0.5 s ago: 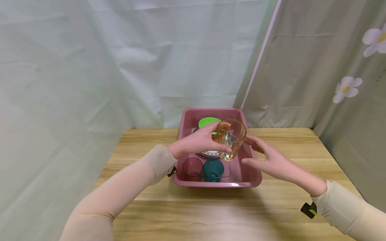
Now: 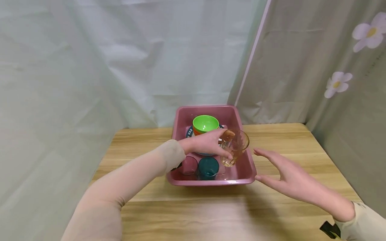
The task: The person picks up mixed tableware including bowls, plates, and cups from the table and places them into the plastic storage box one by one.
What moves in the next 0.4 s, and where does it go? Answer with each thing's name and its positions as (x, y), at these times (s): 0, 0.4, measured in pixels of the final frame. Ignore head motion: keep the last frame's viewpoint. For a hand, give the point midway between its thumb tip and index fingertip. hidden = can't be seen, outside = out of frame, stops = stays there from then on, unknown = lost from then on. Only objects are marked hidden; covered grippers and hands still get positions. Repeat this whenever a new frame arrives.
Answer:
clear amber cup: (233, 147) (235, 157)
left hand: (227, 147) (230, 157)
right hand: (249, 163) (249, 173)

